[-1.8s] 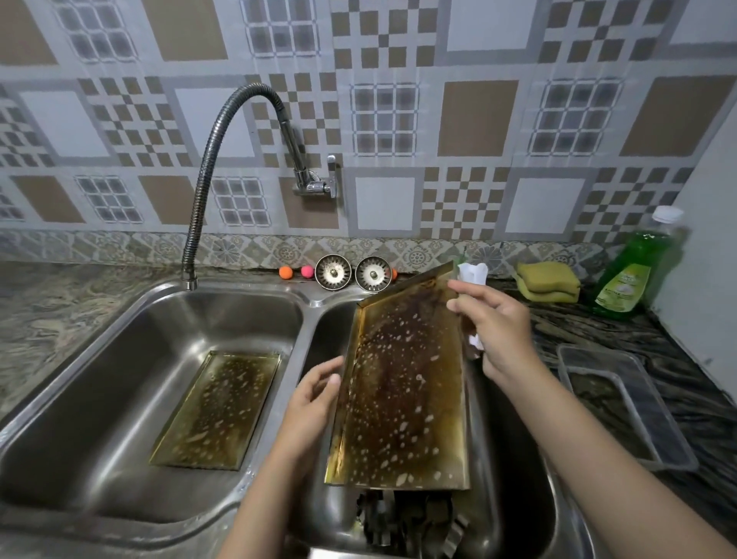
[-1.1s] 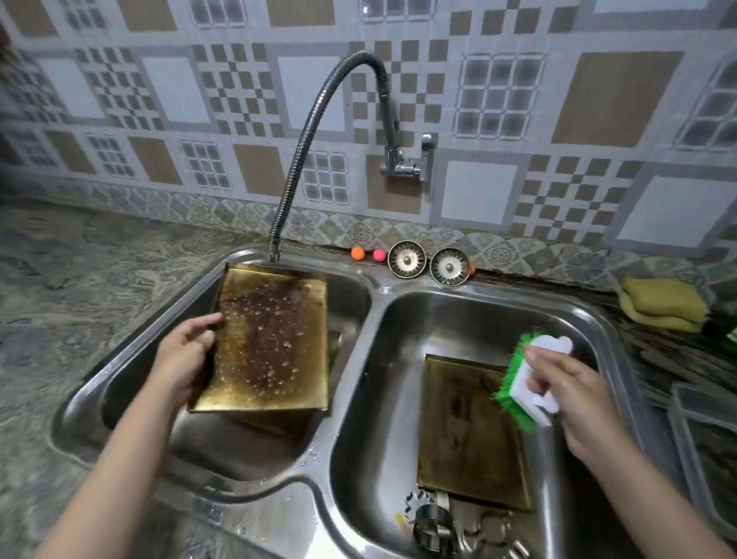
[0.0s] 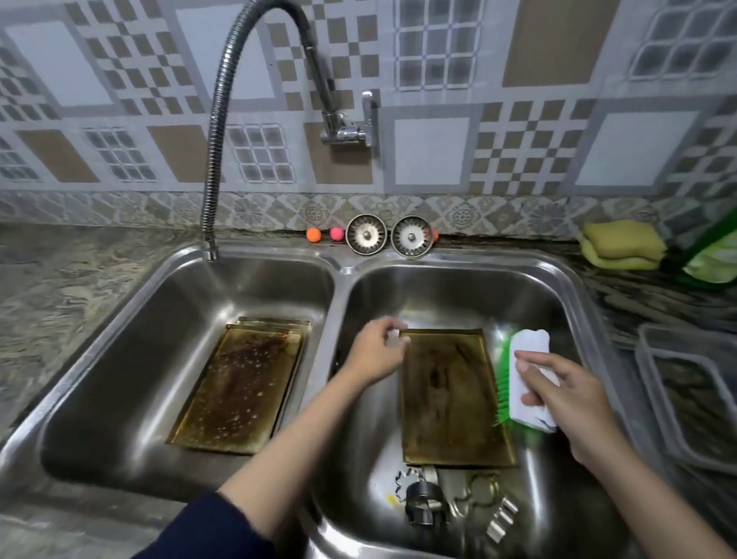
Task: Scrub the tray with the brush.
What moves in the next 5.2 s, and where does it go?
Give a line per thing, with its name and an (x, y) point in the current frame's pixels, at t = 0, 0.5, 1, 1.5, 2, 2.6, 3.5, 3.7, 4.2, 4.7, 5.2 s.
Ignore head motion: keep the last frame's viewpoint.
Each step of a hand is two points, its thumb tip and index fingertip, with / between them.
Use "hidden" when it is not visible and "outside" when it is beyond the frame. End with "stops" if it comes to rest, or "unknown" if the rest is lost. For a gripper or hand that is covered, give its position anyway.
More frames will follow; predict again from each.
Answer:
dark-streaked brown metal baking tray: (453, 395) (452, 394) (467, 382) (476, 377) (510, 398) (492, 410) (474, 372) (459, 333) (431, 296) (446, 287) (416, 289)
white scrub brush with green bristles: (526, 380) (577, 413) (714, 371) (690, 382) (512, 370) (443, 331) (469, 307) (439, 327) (453, 340) (451, 328) (432, 336)
left hand: (408, 339)/(406, 334) (407, 395)/(412, 389) (420, 363)/(431, 348) (412, 362)/(423, 343) (437, 371)/(449, 353) (416, 366)/(427, 353) (412, 347)/(425, 338) (399, 329)/(408, 319) (381, 314)/(390, 302) (392, 306)/(397, 291) (358, 310)/(359, 289)
right hand: (519, 362)/(516, 354) (574, 403)/(568, 389) (689, 349)/(716, 303) (677, 374)/(698, 339) (506, 358)/(518, 314) (435, 337)/(445, 294) (459, 310)/(484, 267) (427, 339)/(450, 287) (438, 354)/(460, 299) (437, 342)/(459, 284) (419, 359)/(434, 295)

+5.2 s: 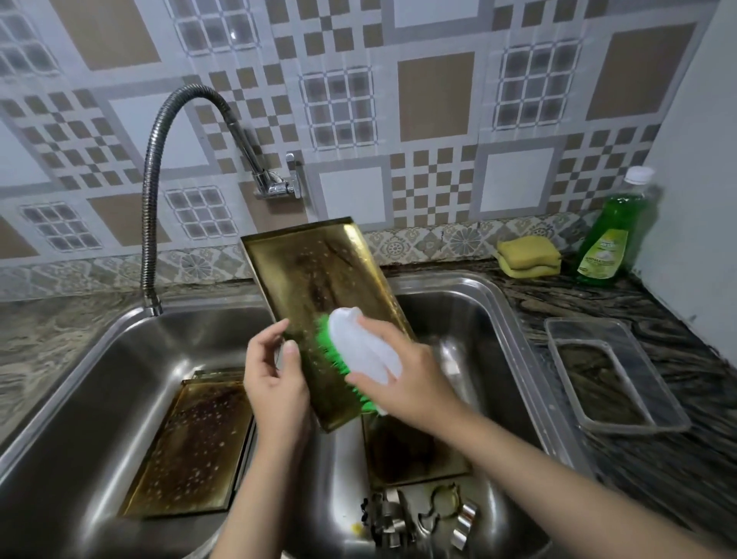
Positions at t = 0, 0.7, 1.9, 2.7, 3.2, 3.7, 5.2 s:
dark-streaked brown metal baking tray: (328, 313) (348, 366) (400, 423) (393, 382) (349, 359) (390, 394) (142, 466)
white scrub brush with green bristles: (359, 355) (447, 304) (404, 383) (421, 303) (416, 352) (407, 308) (250, 384)
left hand: (292, 341)/(289, 322) (292, 394)/(292, 372) (381, 370)/(389, 351) (356, 389)/(360, 366) (329, 370)/(321, 356) (366, 390)/(364, 383) (87, 465)/(112, 448)
right hand: (350, 377)/(357, 319) (418, 335)/(421, 296) (397, 382)/(390, 370) (410, 299)/(424, 266) (401, 352)/(415, 310) (386, 310)/(401, 265) (240, 361)/(237, 361)

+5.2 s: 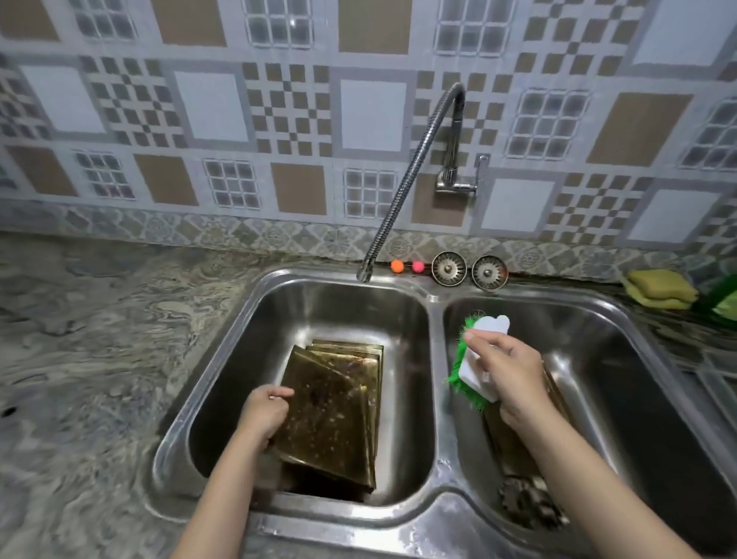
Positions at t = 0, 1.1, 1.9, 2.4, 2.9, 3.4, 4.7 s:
stained brown metal baking tray: (518, 432) (522, 416) (545, 408) (600, 349) (601, 312) (563, 295) (552, 328)
white scrub brush with green bristles: (479, 357) outside outside (640, 331) (634, 294) (603, 346) (697, 341)
left hand: (277, 405)/(296, 394) (515, 432)/(499, 426) (531, 409)/(523, 376) (591, 366)/(594, 333) (601, 333)/(607, 307) (550, 317)/(555, 294) (522, 340)/(525, 322)
right hand: (466, 336)/(466, 335) outside outside (628, 329)/(656, 290) (620, 294)/(651, 260) (598, 351)/(609, 304) (704, 328)/(709, 279)

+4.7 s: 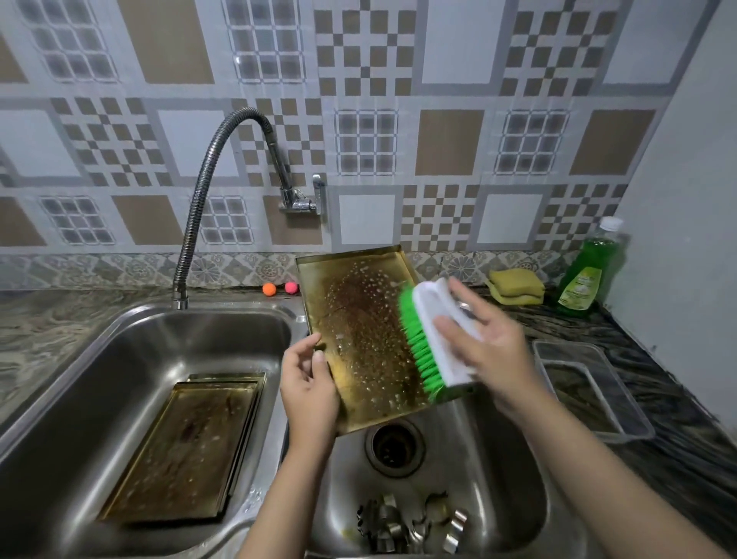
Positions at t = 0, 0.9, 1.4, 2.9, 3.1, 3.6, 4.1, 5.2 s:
stained brown metal baking tray: (368, 337) (408, 361) (409, 368) (357, 328) (378, 350) (388, 363) (396, 397) (149, 436)
white scrub brush with green bristles: (435, 337) (465, 342) (436, 354) (402, 391) (419, 347) (444, 320) (445, 306) (300, 384)
left hand: (318, 353)/(320, 334) (355, 363)/(362, 356) (399, 315)/(428, 318) (320, 325)/(312, 314) (355, 338)/(342, 328) (370, 349)/(373, 334) (415, 379)/(424, 358) (116, 426)/(136, 406)
right hand: (433, 323)/(447, 275) (445, 362)/(439, 343) (415, 382)/(412, 369) (391, 398)/(412, 345) (407, 347)/(435, 305) (420, 331)/(427, 298) (404, 320)/(403, 307) (289, 356)/(297, 347)

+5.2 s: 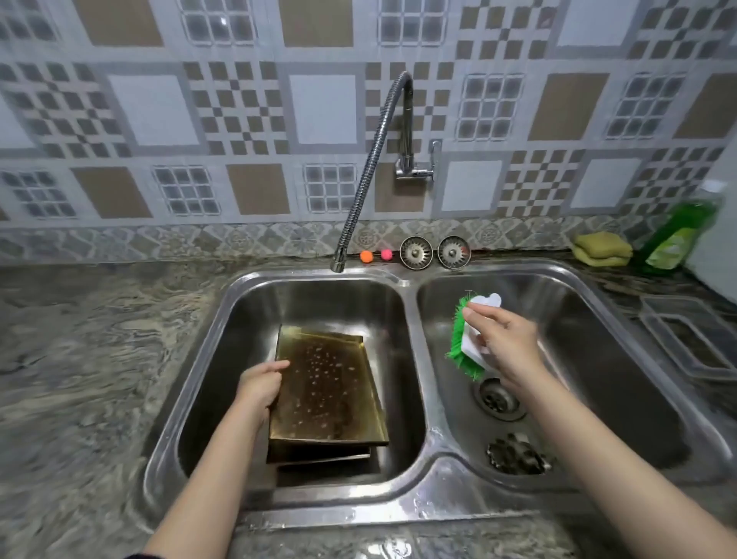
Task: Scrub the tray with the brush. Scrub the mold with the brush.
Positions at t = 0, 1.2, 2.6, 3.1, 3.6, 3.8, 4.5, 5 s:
white scrub brush with green bristles: (476, 334) (663, 373) (627, 338) (567, 353) (568, 340) (572, 353) (565, 355) (545, 356)
shaped metal cookie cutter mold: hidden (569, 442) (600, 355) (551, 370) (544, 367) (534, 357) (561, 358) (548, 379)
left hand: (276, 381)/(293, 363) (577, 449)/(565, 423) (590, 362)/(575, 339) (545, 364)/(535, 348) (540, 368)/(520, 346) (531, 359)/(519, 352) (562, 369)/(549, 346) (537, 380)/(526, 355)
right hand: (462, 309)/(467, 302) (658, 355)/(663, 336) (627, 334)/(628, 307) (567, 351)/(570, 324) (564, 336)/(569, 316) (571, 347)/(576, 327) (566, 349)/(570, 329) (542, 349)/(544, 330)

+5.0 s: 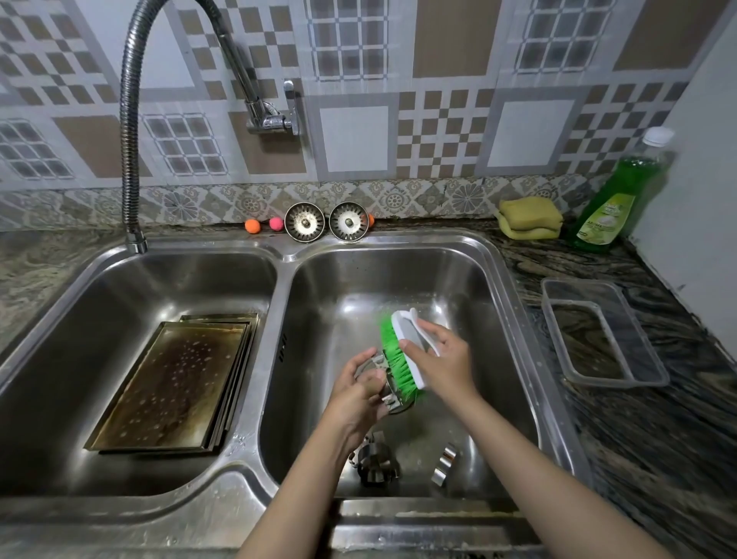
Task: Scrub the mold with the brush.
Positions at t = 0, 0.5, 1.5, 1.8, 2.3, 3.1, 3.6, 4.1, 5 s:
white scrub brush with green bristles: (405, 352) (404, 348) (412, 391) (438, 380) (459, 392) (600, 322) (594, 306) (428, 373) (435, 335)
shaped metal cookie cutter mold: (387, 383) (385, 391) (214, 435) (216, 437) hidden hidden hidden hidden hidden
rounded metal cookie cutter mold: (375, 461) (375, 461) (375, 461) (375, 461) (376, 462) (431, 368) (425, 368) (403, 392) (396, 377)
left hand: (384, 381)/(382, 351) (381, 385)/(385, 352) (223, 428)/(246, 401) (277, 357)/(282, 333) (378, 456)/(379, 422) (453, 403)/(443, 346) (435, 394)/(425, 354) (397, 353)/(433, 355) (422, 391)/(402, 352)
right hand: (398, 345)/(414, 321) (397, 342)/(413, 317) (406, 394)/(414, 360) (432, 377)/(444, 349) (452, 389)/(463, 358) (584, 313)/(604, 288) (582, 300)/(609, 275) (423, 374)/(439, 342) (433, 327)/(446, 304)

